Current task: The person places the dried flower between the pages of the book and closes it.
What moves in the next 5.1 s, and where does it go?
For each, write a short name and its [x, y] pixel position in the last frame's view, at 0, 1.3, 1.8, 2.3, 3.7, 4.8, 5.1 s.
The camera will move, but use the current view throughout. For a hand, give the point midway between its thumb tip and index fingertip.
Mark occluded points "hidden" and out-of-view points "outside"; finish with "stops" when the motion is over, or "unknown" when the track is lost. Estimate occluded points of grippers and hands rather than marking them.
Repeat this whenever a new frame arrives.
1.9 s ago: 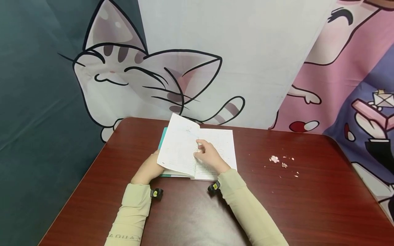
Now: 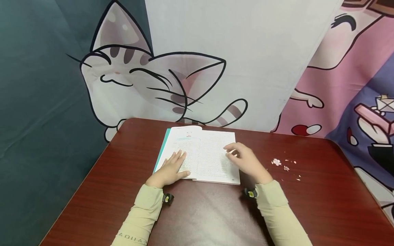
pale pink dried flower: [276, 162] [275, 161] [276, 161] [275, 161] [253, 153] [220, 153] [210, 152]
right hand: [225, 152] [279, 161] [279, 164] [278, 164] [254, 156] [219, 157] [210, 155]

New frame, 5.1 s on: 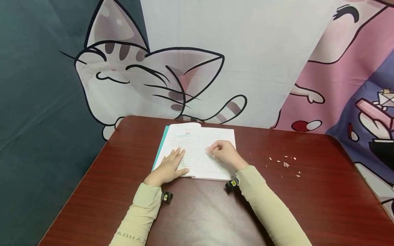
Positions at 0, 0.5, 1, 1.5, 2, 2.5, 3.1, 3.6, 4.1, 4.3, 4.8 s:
right hand: [209, 152] [205, 151] [206, 151] [215, 165] [222, 180] [224, 177] [220, 167] [238, 145] [218, 143] [210, 143] [199, 138]

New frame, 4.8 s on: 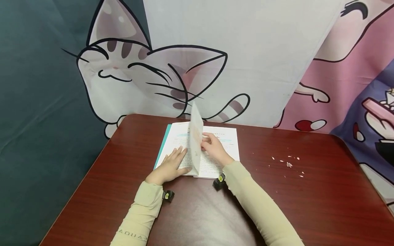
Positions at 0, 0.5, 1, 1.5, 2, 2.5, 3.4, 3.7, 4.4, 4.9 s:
left hand: [188, 159] [171, 150] [174, 146] [185, 160] unknown
right hand: [201, 137] [195, 141] [194, 142] [195, 141] [198, 146] [230, 149] [282, 158] [289, 164] stops

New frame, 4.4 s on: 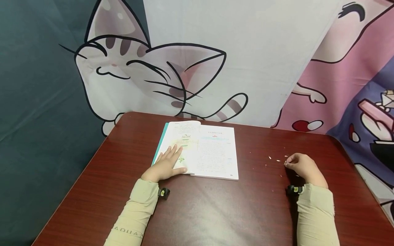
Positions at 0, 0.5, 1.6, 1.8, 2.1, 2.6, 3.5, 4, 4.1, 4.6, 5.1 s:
small mauve dried flower: [286, 163] [284, 162] [256, 155] [252, 154] [248, 152] [227, 152] [206, 142] stops
right hand: [288, 166] [286, 164] [259, 157] [254, 156] [249, 153] [229, 154] [207, 143] [204, 144] [204, 144] [205, 144] [190, 161]

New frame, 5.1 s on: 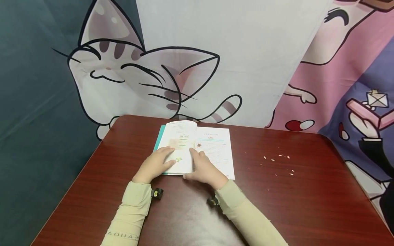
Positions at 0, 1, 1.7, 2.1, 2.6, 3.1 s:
paperback storybook with teal trim: [195, 150] [194, 149] [201, 147] [208, 149] [213, 149] [211, 152]
left hand: [173, 155] [155, 145] [173, 134] [200, 152] [209, 166] [209, 173]
right hand: [186, 163] [188, 161] [194, 143] [210, 130] [225, 142] [219, 151]

